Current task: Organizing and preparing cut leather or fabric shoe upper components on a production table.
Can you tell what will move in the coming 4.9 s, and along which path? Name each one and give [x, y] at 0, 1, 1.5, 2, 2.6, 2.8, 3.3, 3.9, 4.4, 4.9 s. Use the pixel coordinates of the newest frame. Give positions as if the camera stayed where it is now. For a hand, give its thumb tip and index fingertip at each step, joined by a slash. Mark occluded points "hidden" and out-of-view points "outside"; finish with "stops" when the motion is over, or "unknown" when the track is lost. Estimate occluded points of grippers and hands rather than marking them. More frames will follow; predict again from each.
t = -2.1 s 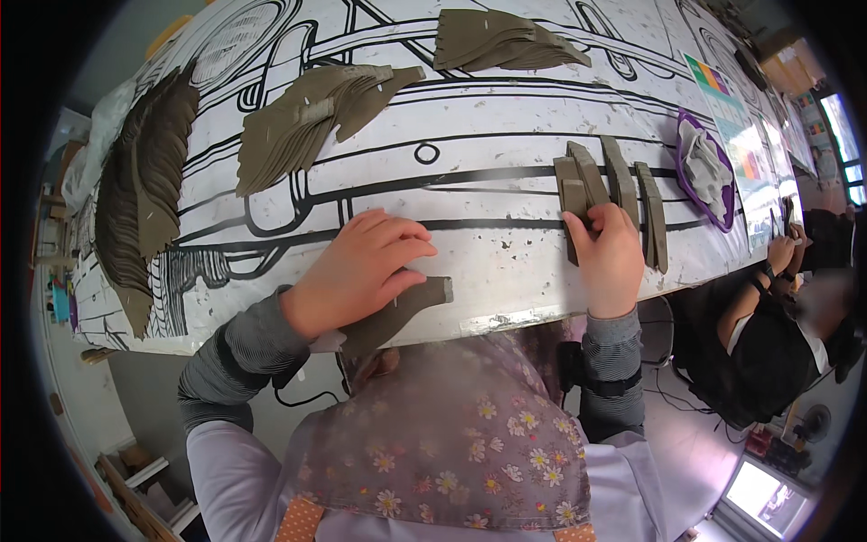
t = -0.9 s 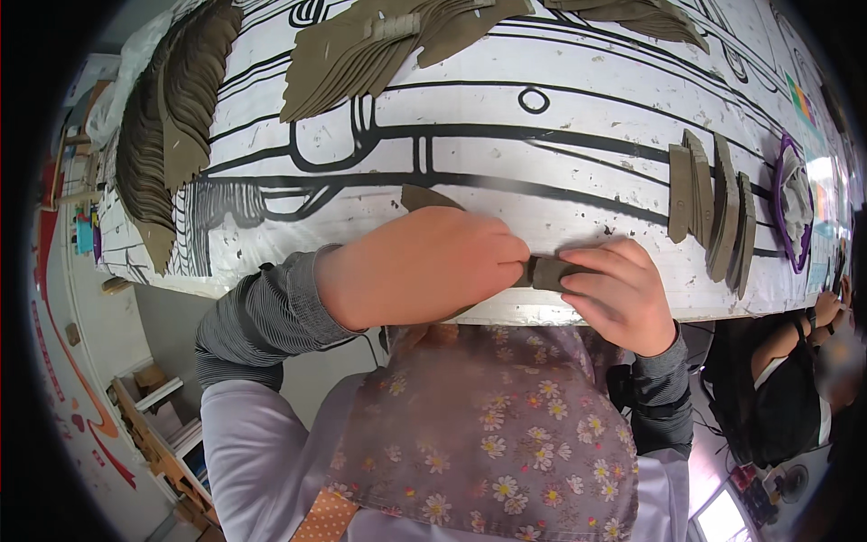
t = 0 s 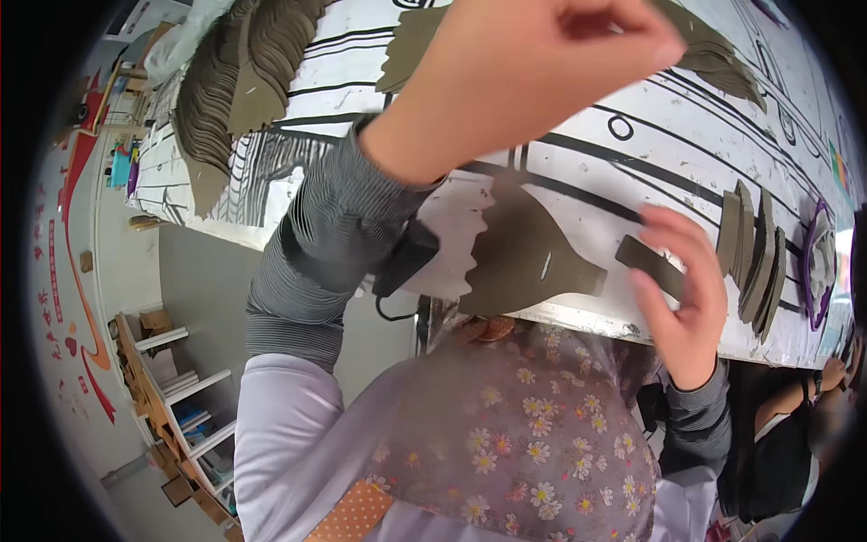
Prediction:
olive fan-shaped scalloped leather piece: [526, 255] [526, 255] [526, 255] [526, 255] [530, 285] [520, 263] [518, 282] [517, 262] stops
olive narrow leather strip: [653, 267] hidden hidden hidden [650, 268] [647, 267] [648, 277] [622, 301] stops
left hand: [651, 67]/[654, 65] outside [690, 351]/[704, 283] [698, 347]/[692, 267] [551, 261]/[561, 255] [563, 290]/[579, 287] [570, 276]/[577, 270] [550, 287]/[571, 286] [553, 287]/[574, 284] [557, 285]/[579, 283]
right hand: [617, 282]/[633, 237] [487, 194]/[478, 169] [765, 45]/[752, 39] [753, 41]/[755, 39] [651, 284]/[664, 259] [644, 284]/[657, 258] [642, 292]/[652, 275] [618, 320]/[628, 300] stops

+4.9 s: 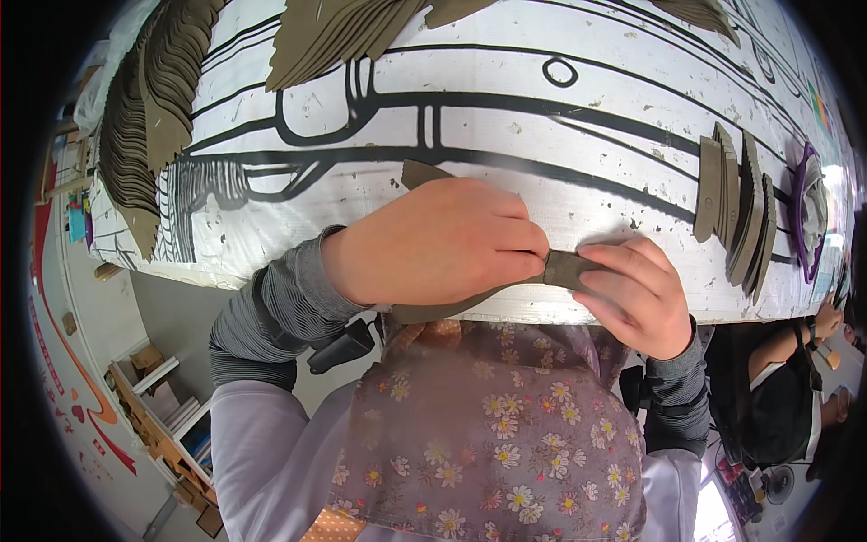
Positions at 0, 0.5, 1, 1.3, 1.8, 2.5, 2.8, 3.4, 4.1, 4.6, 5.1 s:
olive fan-shaped scalloped leather piece: [450, 252] [449, 253] [451, 253] [450, 254] [451, 254] [451, 254] [450, 255] [451, 254] [450, 254] [491, 284] hidden
olive narrow leather strip: [584, 275] [585, 274] [585, 273] [585, 274] [585, 273] [587, 271] [587, 269] [587, 270] [588, 267] [636, 185] hidden
left hand: [504, 273]/[529, 266] [508, 273]/[536, 267] [512, 274]/[538, 267] [509, 272]/[538, 267] [506, 272]/[539, 267] [514, 267]/[556, 261] [512, 268]/[555, 269] [504, 270]/[554, 260] [499, 273]/[553, 271] [502, 282]/[495, 229] unknown
right hand: [581, 298]/[590, 276] [581, 299]/[582, 273] [581, 296]/[580, 272] [581, 295]/[582, 273] [582, 294]/[580, 274] [584, 292]/[574, 270] [585, 290]/[576, 271] [589, 291]/[578, 272] [588, 288]/[579, 270] [682, 206]/[695, 169] unknown

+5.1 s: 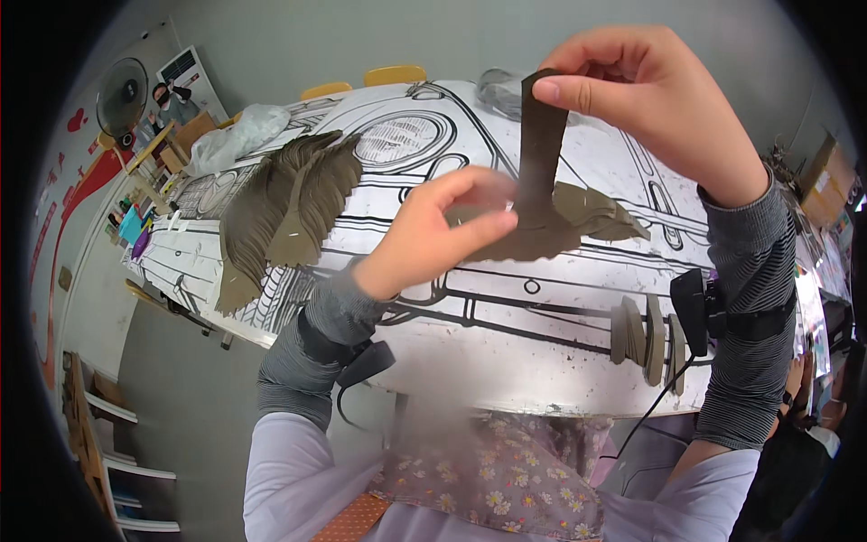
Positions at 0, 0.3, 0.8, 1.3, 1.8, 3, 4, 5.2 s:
olive fan-shaped scalloped leather piece: [531, 230] [526, 223] [530, 230] [543, 228] [548, 226] [545, 226] [330, 258] [294, 240]
olive narrow leather strip: [542, 135] [542, 100] [548, 100] [551, 110] [553, 107] [549, 114] [284, 187] [300, 187]
left hand: [511, 228]/[514, 190] [533, 159]/[526, 160] [539, 166]/[538, 167] [559, 166]/[555, 171] [532, 163]/[542, 168] [498, 139]/[528, 148] [318, 212]/[327, 201] [424, 232]/[427, 209]
right hand: [545, 90]/[545, 92] [541, 51]/[546, 59] [547, 46]/[553, 58] [547, 65]/[550, 73] [547, 56]/[548, 62] [547, 58]/[544, 64] [679, 329]/[685, 307] [640, 367]/[641, 361]

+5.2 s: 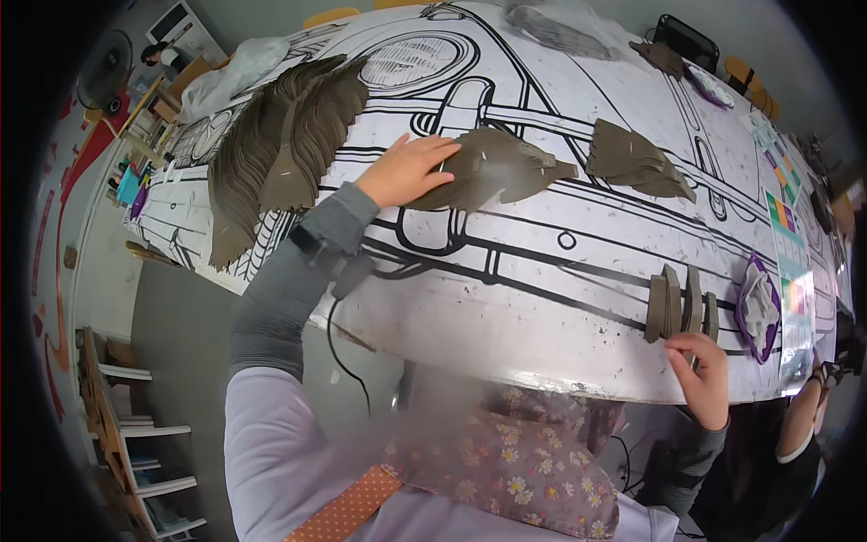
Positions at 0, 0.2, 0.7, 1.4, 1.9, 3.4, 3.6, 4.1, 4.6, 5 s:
olive fan-shaped scalloped leather piece: [463, 171] [456, 173] [439, 177] [484, 325] stops
olive narrow leather strip: [656, 308] [656, 308] [656, 308] [653, 302] [581, 344] [569, 342] stops
left hand: [438, 169]/[442, 142] [448, 179]/[452, 154] [423, 162]/[419, 155] [515, 333]/[527, 322] [521, 342]/[531, 335] [524, 338]/[540, 337] [524, 339]/[539, 337] [524, 337]/[539, 336] [524, 338]/[548, 340] [527, 337]/[550, 335]
right hand: [675, 358]/[677, 351] [655, 364]/[656, 357] [663, 338]/[666, 333] [648, 316]/[661, 310] [581, 363]/[602, 354] [569, 363]/[573, 347] stops

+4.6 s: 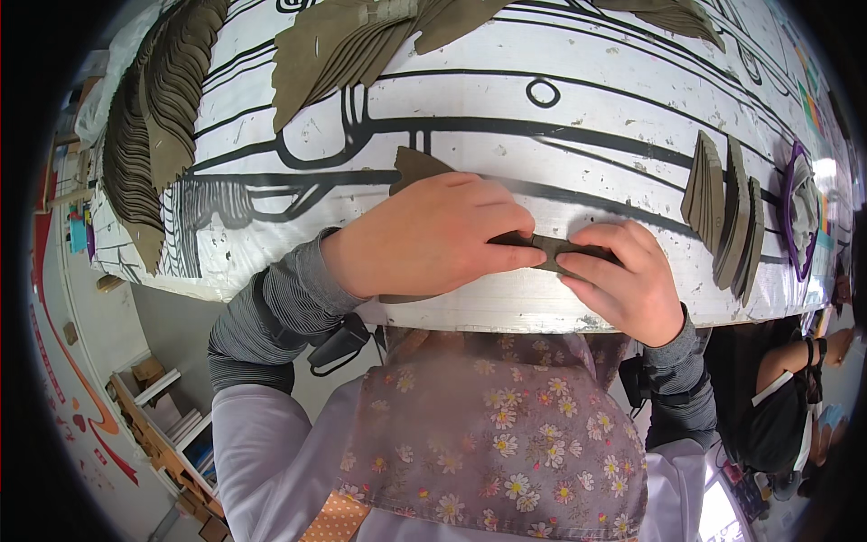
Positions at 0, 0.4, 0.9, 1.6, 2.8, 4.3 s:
olive fan-shaped scalloped leather piece: [433, 236] [433, 236] [435, 237] [435, 236] [521, 252] hidden
olive narrow leather strip: [570, 257] [570, 257] [571, 257] [570, 256] [642, 112] hidden
left hand: [498, 256]/[537, 256] [503, 254]/[538, 246] [501, 265]/[541, 262] [495, 261]/[535, 266] [501, 247]/[485, 216] unknown
right hand: [572, 282]/[570, 261] [571, 281]/[569, 263] [572, 281]/[569, 260] [573, 279]/[570, 260] [696, 82]/[702, 67] unknown

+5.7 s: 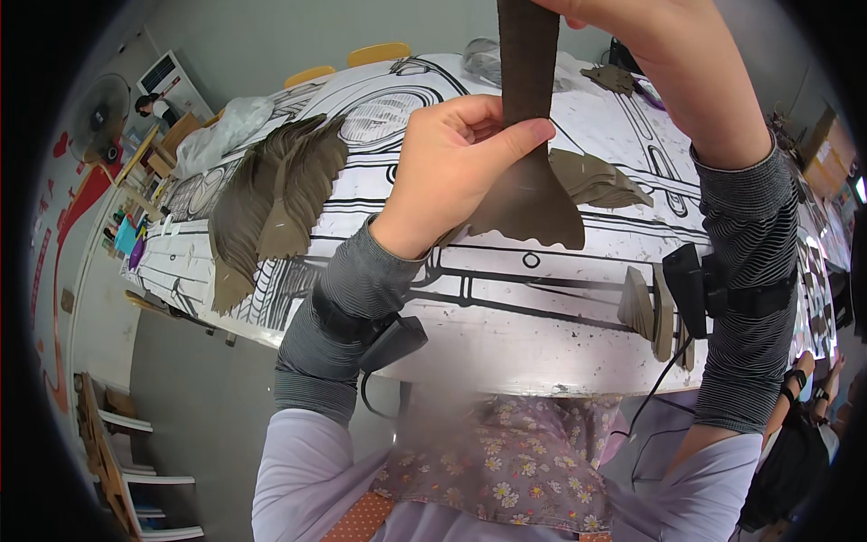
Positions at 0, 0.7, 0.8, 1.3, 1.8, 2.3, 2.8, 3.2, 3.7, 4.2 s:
olive fan-shaped scalloped leather piece: [526, 201] [522, 200] [527, 202] [516, 191] [506, 159] [507, 180] [503, 203] [508, 181] [511, 174] [527, 186]
olive narrow leather strip: [528, 54] [529, 52] [532, 52] [511, 51] [545, 12] [533, 21] [525, 43] [517, 43] [534, 40] [548, 41]
left hand: [541, 131]/[543, 126] [529, 119]/[540, 129] [532, 118]/[543, 127] [491, 112]/[510, 114] [369, 68]/[456, 64] [508, 98]/[510, 78] [503, 115]/[508, 113] [520, 118]/[525, 120] [427, 69]/[470, 84] [476, 98]/[493, 102]

